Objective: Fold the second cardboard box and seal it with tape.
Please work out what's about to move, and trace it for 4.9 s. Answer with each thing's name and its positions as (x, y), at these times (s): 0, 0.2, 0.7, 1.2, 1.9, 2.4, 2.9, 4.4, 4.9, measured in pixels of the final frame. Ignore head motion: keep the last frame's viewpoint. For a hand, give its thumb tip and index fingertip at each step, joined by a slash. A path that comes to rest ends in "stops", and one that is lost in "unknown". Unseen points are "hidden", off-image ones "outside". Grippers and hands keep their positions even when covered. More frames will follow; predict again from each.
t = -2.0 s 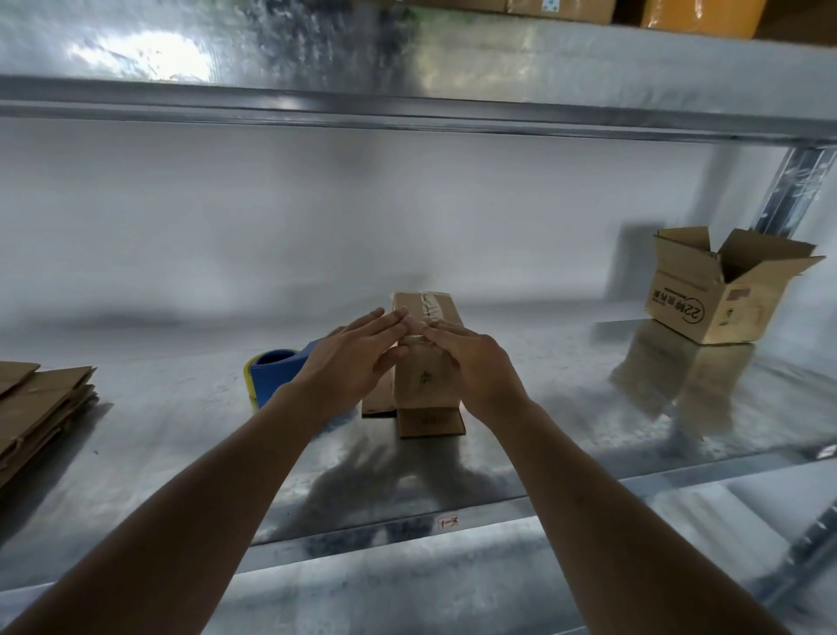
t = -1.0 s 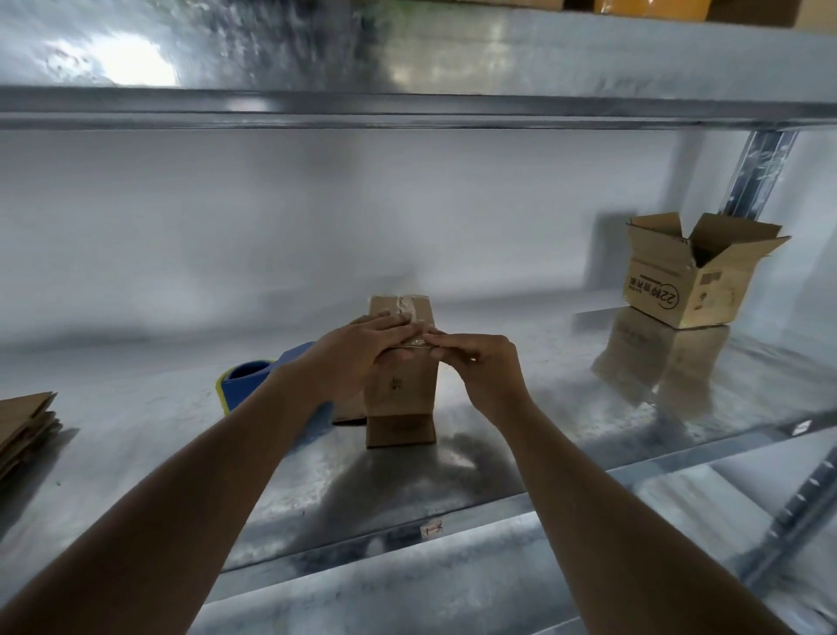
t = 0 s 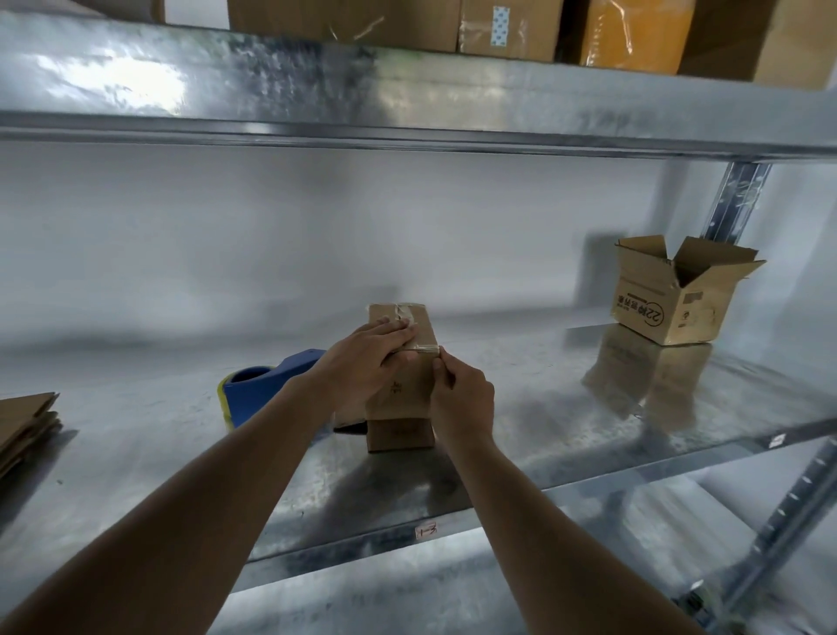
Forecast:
small cardboard box with plain white label: (400, 377) (412, 379) (416, 381) (416, 381) (427, 387) (438, 385) (473, 375) (466, 395) (450, 385)
left hand: (406, 349)/(414, 320) (419, 341)/(422, 308) (428, 369)/(428, 330) (425, 381)/(422, 315) (404, 345)/(409, 312) (383, 329)/(399, 322) (389, 337)/(410, 334) (396, 359)/(422, 335) (400, 369)/(412, 342)
right hand: (442, 357)/(439, 347) (464, 347)/(461, 334) (466, 353)/(457, 350) (437, 338)/(448, 328) (429, 349)/(452, 334) (453, 356)/(462, 324) (436, 382)/(444, 338) (430, 371)/(436, 369) (432, 369)/(431, 350)

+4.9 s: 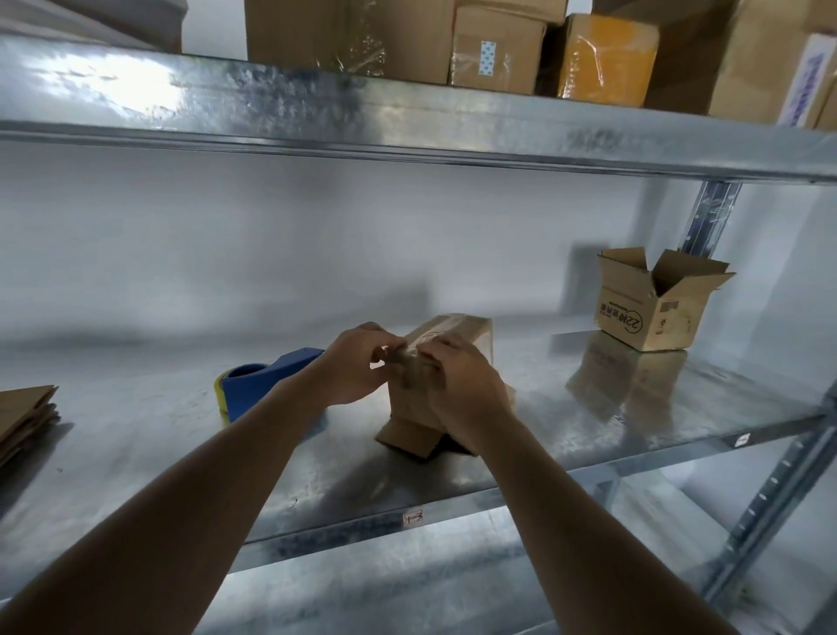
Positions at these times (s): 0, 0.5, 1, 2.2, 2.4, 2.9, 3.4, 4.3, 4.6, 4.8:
small cardboard box with plain white label: (438, 382) (440, 383) (441, 385) (444, 369) (442, 341) (434, 353) (453, 374) (460, 376) stops
left hand: (391, 367)/(403, 342) (406, 368)/(414, 349) (405, 368)/(412, 342) (394, 367)/(403, 328) (401, 375)/(402, 351) (447, 347)/(438, 305) (469, 356)/(460, 323) (473, 390)/(428, 343) (468, 379)/(431, 332) (471, 377)/(430, 332)
right hand: (422, 366)/(421, 349) (435, 372)/(432, 355) (440, 360)/(436, 367) (458, 340)/(449, 321) (501, 316)/(493, 303) (502, 371)/(489, 371) (458, 316)/(469, 320) (474, 354)/(493, 335) (478, 355)/(500, 335) (485, 357)/(508, 336)

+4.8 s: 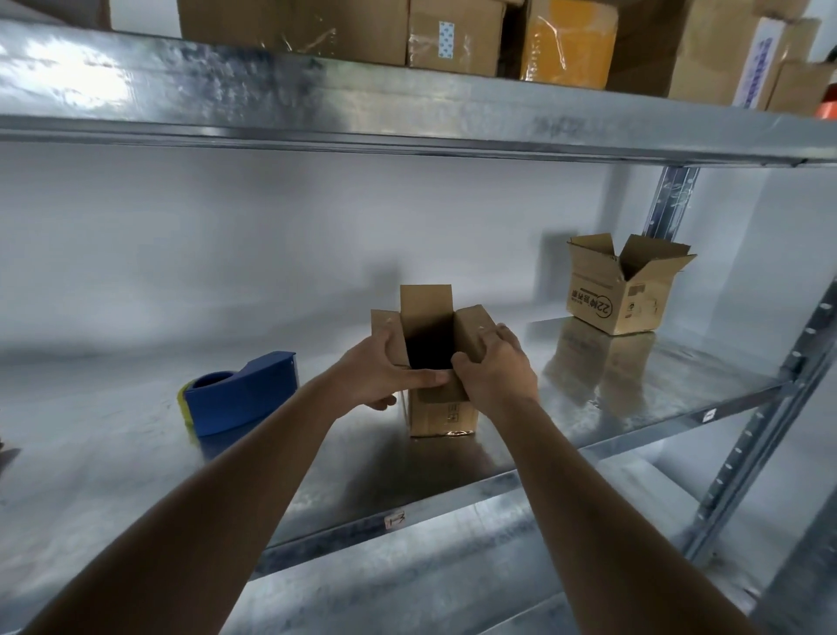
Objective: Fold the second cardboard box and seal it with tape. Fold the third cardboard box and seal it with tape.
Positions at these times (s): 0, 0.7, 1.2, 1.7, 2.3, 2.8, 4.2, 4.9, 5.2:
small cardboard box with plain white label: (435, 367) (510, 336) (559, 316) (542, 312) (549, 308) (553, 304) stops
left hand: (446, 373)/(403, 328) (553, 357)/(488, 293) (612, 324)/(556, 281) (569, 303)/(554, 312) (574, 289)/(557, 297) (572, 282)/(553, 296) (419, 402)/(383, 371) outside outside
right hand: (461, 350)/(483, 328) (549, 340)/(576, 311) (609, 317)/(626, 281) (577, 301)/(587, 283) (593, 285)/(591, 282) (604, 273)/(603, 288) (454, 380)/(442, 381) outside outside

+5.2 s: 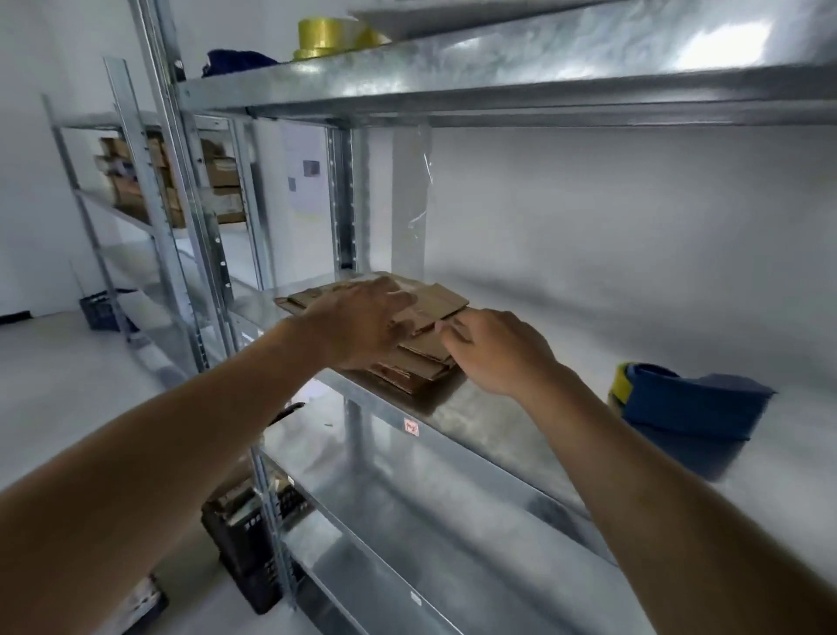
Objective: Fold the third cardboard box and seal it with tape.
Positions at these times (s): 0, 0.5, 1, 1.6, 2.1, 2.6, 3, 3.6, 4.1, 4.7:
cardboard box with handshake logo and scribbled label: (412, 302) (395, 295) (390, 295) (400, 309) (433, 315) (491, 333) (537, 343) (576, 331) (564, 359) (589, 367)
left hand: (414, 322)/(417, 293) (378, 293)/(385, 275) (379, 292)/(389, 284) (391, 293)/(388, 269) (417, 288)/(430, 255) (442, 328)/(458, 233) (487, 358)/(513, 307) (516, 365)/(533, 236) (518, 363)/(540, 298) (532, 368)/(565, 302)
right hand: (443, 322)/(454, 343) (406, 294)/(422, 306) (392, 278)/(423, 294) (390, 296)/(449, 294) (401, 301)/(466, 265) (480, 324)/(565, 278) (557, 299)/(611, 301) (592, 334)/(664, 310) (603, 347)/(642, 321) (670, 366)/(669, 339)

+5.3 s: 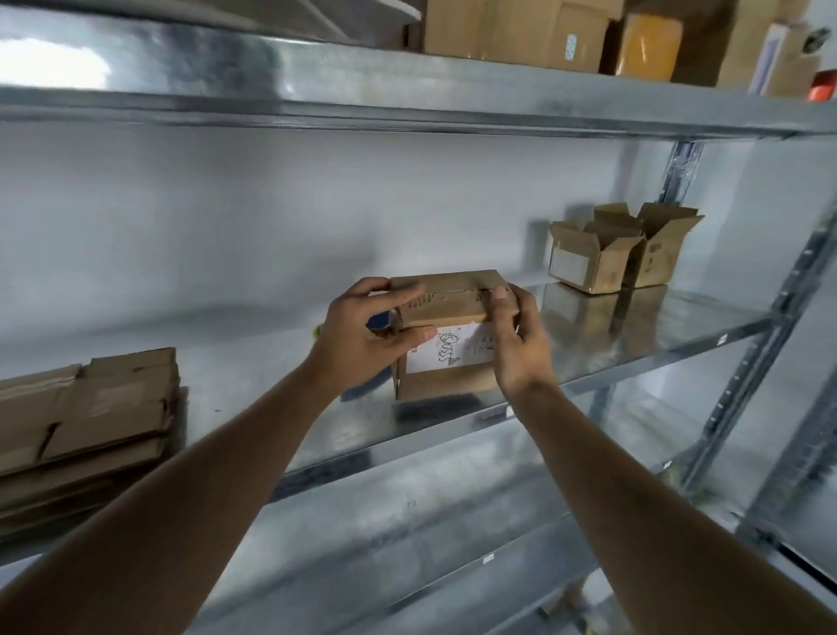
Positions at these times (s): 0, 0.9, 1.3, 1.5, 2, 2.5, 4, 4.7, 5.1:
cardboard box with handshake logo and scribbled label: (447, 335) (499, 310) (510, 318) (511, 318) (494, 317) (494, 315) (494, 330) (495, 335) (484, 322)
left hand: (428, 328)/(415, 284) (484, 296)/(471, 271) (506, 308)/(488, 282) (503, 308)/(482, 286) (473, 313)/(461, 286) (477, 314)/(461, 288) (460, 291)/(464, 285) (459, 287)/(462, 291) (415, 285)/(414, 272)
right hand: (501, 289)/(493, 288) (538, 278)/(520, 304) (547, 270)/(520, 311) (544, 273)/(526, 314) (534, 282)/(516, 315) (540, 280)/(521, 315) (489, 285)/(473, 293) (482, 309)/(489, 300) (480, 304)/(469, 289)

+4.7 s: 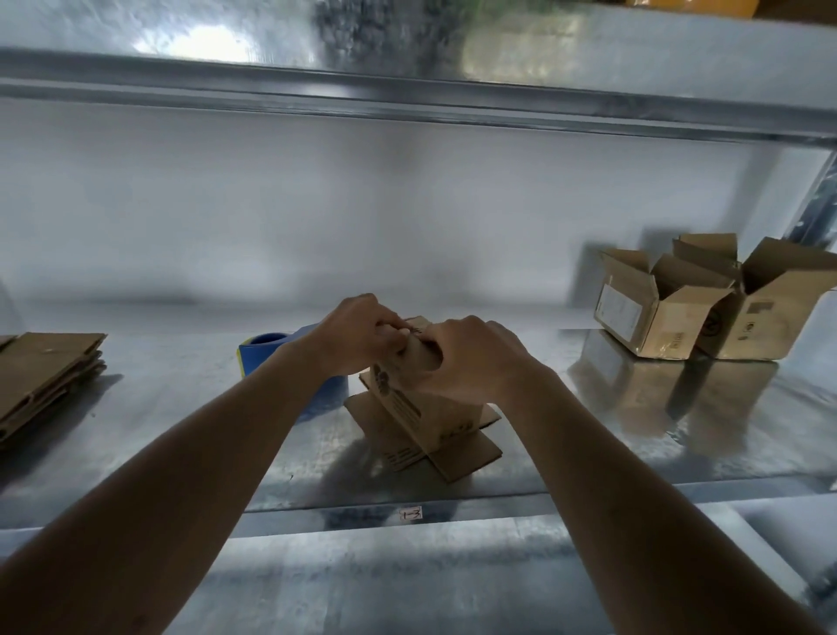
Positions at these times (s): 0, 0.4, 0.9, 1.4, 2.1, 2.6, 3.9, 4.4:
cardboard box with handshake logo and scribbled label: (425, 399) (426, 376) (420, 375) (419, 386) (423, 389) (429, 391) (435, 389) (438, 384)
blue tape dispenser with yellowish tape roll: (272, 355) (272, 355) (306, 353) (321, 299) (361, 304) (371, 311) (347, 308) (338, 296)
left hand: (400, 325)/(410, 328) (347, 313)/(356, 294) (289, 365)/(310, 322) (300, 327)/(316, 273) (327, 317)/(361, 271) (331, 321)/(375, 279) (320, 320)/(347, 268) (320, 307)/(345, 259)
right hand: (396, 364)/(420, 352) (422, 352)/(420, 328) (412, 331)/(418, 336) (421, 344)/(417, 337) (415, 321)/(423, 311) (419, 324)/(425, 316) (443, 313)/(444, 337) (451, 302)/(454, 326)

